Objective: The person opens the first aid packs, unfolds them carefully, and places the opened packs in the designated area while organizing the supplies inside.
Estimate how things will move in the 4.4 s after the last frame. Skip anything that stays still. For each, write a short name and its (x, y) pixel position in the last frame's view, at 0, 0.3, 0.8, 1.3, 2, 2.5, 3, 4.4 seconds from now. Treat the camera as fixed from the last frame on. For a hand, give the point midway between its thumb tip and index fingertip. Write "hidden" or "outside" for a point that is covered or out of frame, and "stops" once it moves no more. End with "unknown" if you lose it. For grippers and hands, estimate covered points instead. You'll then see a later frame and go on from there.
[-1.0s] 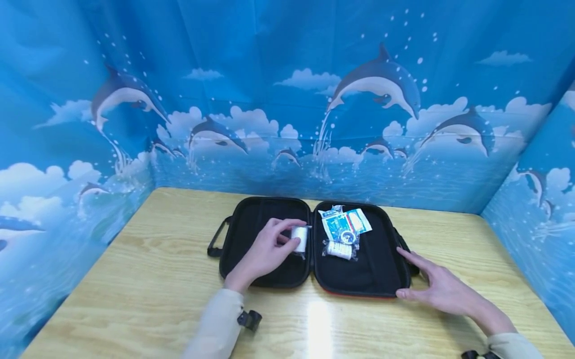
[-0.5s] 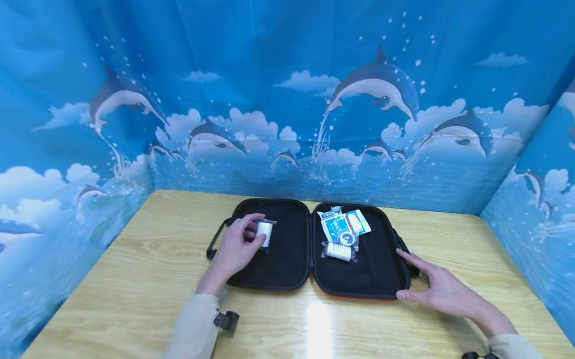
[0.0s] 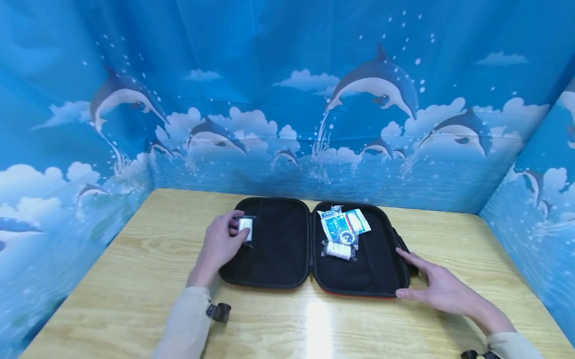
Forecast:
wrapped plain white gauze roll: (245, 229) (244, 232) (252, 235) (265, 240) (270, 240) (285, 241) stops
left hand: (244, 221) (243, 223) (249, 228) (258, 230) (261, 228) (267, 220) (266, 220) (343, 254)

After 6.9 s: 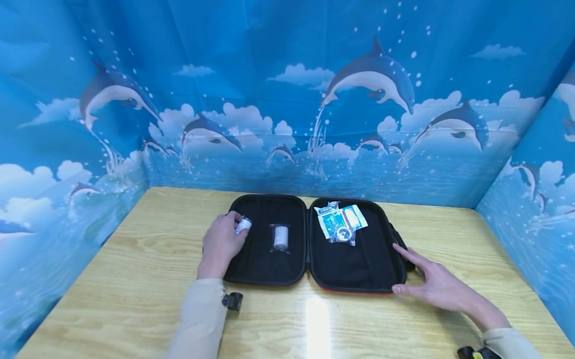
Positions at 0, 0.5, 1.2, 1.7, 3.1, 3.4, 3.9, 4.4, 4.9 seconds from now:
wrapped bandage roll with printed label: (243, 226) (250, 231) (260, 236) (263, 238) (276, 241) stops
left hand: (241, 225) (249, 227) (254, 228) (256, 228) (256, 223) (255, 218) (289, 210) (329, 224) (346, 230)

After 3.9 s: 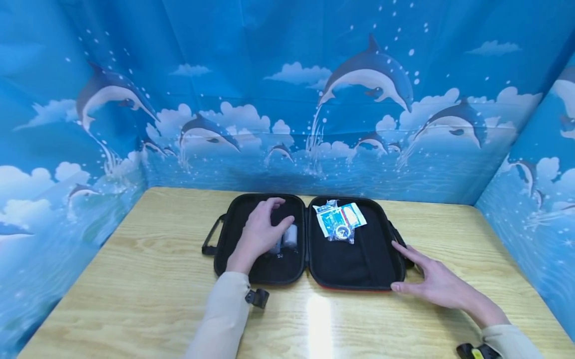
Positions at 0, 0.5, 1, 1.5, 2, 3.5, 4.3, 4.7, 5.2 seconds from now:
tape roll in clear wrapper: (341, 231) (341, 231) (341, 231) (344, 235) (341, 237) (319, 223) (291, 219) (276, 219) (255, 220)
left hand: (287, 209) (328, 223) (345, 229) (343, 232) (339, 235) (324, 224) (291, 217) (275, 217) (251, 217)

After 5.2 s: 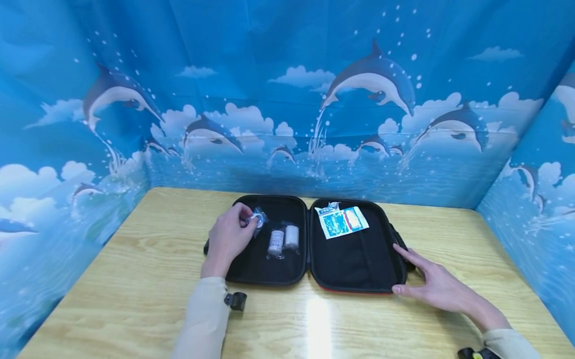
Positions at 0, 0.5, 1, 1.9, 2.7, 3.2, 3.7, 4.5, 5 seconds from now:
tape roll in clear wrapper: (257, 220) (243, 223) (242, 226) (246, 231) (257, 234) (265, 233) (269, 233) (275, 231) (275, 232)
left hand: (253, 218) (238, 221) (237, 222) (240, 228) (252, 226) (257, 221) (259, 218) (265, 223) (241, 231)
right hand: (392, 264) (393, 264) (393, 263) (393, 263) (393, 263) (393, 264) (393, 264) (401, 265) (391, 245)

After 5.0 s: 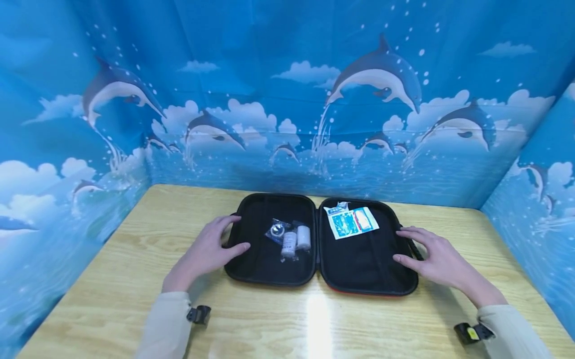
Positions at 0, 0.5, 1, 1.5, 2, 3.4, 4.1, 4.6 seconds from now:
large teal and white packet: (353, 223) (353, 223) (352, 223) (351, 224) (364, 236) (390, 242) (378, 246) (369, 249)
left hand: (243, 230) (241, 241) (239, 247) unknown
right hand: (395, 245) (377, 225) (357, 216) (348, 217) (358, 225) (391, 227) (380, 232) (374, 233)

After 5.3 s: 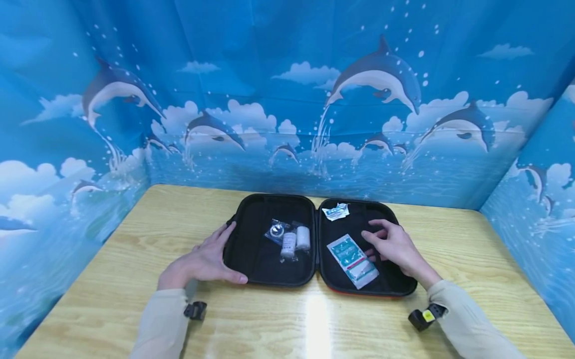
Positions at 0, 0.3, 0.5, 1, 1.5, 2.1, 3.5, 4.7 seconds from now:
small white and blue sachet: (335, 213) (335, 213) (335, 213) (335, 213) (334, 213) (334, 218) (366, 222) (379, 234)
right hand: (365, 228) (363, 227) (363, 222) (345, 212) (332, 211) (333, 218) (366, 221) (380, 235)

